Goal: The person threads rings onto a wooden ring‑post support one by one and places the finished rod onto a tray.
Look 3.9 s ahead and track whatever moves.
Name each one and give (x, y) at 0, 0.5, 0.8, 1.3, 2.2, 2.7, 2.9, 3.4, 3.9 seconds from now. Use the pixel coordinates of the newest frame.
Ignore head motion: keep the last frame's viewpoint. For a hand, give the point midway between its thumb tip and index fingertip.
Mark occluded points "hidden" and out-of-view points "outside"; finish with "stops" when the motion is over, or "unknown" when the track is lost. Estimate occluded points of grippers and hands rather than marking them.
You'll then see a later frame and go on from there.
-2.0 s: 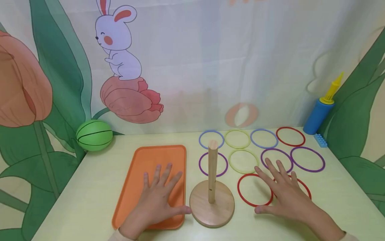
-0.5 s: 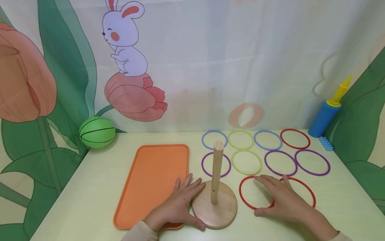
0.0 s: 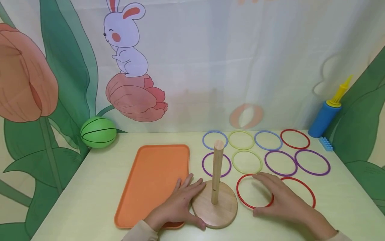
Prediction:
red plastic ring: (255, 191) (255, 186) (255, 180) (254, 174) (256, 157) (257, 145) (257, 142) (254, 136) (237, 141)
right hand: (247, 187) (248, 182) (249, 177) (248, 174) (252, 158) (254, 149) (255, 146) (252, 141) (236, 144)

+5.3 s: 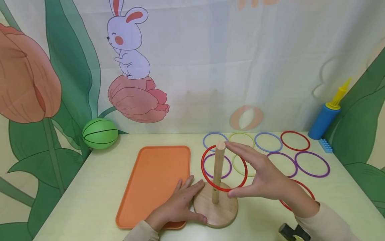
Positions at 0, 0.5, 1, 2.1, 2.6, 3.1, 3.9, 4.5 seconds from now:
red plastic ring: (224, 167) (223, 175) (222, 181) (221, 192) (219, 196) (217, 198) stops
right hand: (223, 165) (222, 171) (221, 176) (220, 186) (216, 188) (214, 192) (212, 196) (212, 197)

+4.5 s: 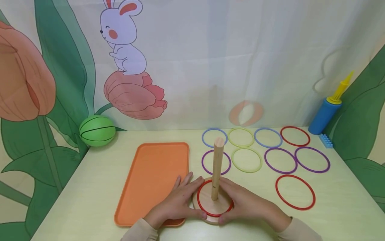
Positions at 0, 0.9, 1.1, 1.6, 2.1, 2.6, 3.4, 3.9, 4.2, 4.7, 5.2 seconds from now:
red plastic ring: (295, 192) (295, 192) (295, 192) (295, 192) (295, 193) (292, 195) (288, 194) (287, 189) (285, 186) (284, 183) (283, 175)
right hand: (211, 194) (257, 179) (272, 178) (292, 185) (291, 188) (288, 189) (284, 188) (283, 182) (282, 179) (281, 177) (281, 171)

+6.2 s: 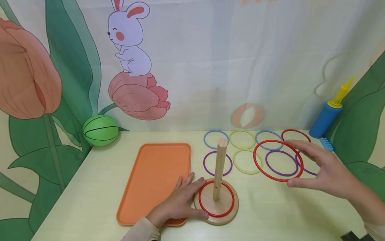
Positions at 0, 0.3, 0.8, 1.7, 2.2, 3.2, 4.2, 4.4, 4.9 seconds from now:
red plastic ring: (279, 161) (278, 153) (272, 145) (248, 144) (232, 149) (225, 160) (223, 179) (222, 181) (221, 185)
right hand: (280, 159) (280, 153) (277, 147) (256, 146) (239, 149) (231, 159) (228, 175) (228, 177) (226, 182)

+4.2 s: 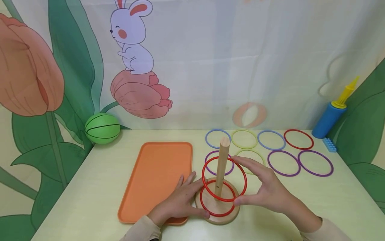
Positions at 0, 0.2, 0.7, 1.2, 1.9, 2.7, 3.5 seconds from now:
red plastic ring: (224, 179) (224, 181) (223, 185) (222, 188) (222, 190) (220, 195) (218, 197)
right hand: (230, 175) (229, 177) (227, 181) (226, 183) (226, 184) (223, 188) (220, 190)

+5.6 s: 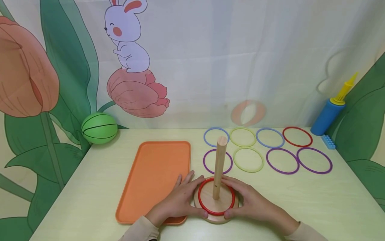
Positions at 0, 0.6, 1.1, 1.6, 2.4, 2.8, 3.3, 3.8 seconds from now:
purple plastic ring: (315, 161) (315, 161) (315, 161) (315, 161) (315, 161) (314, 160) (319, 166) (321, 167)
right hand: (218, 191) (219, 191) (230, 184) (260, 172) (302, 162) (303, 165) (305, 172) (307, 171)

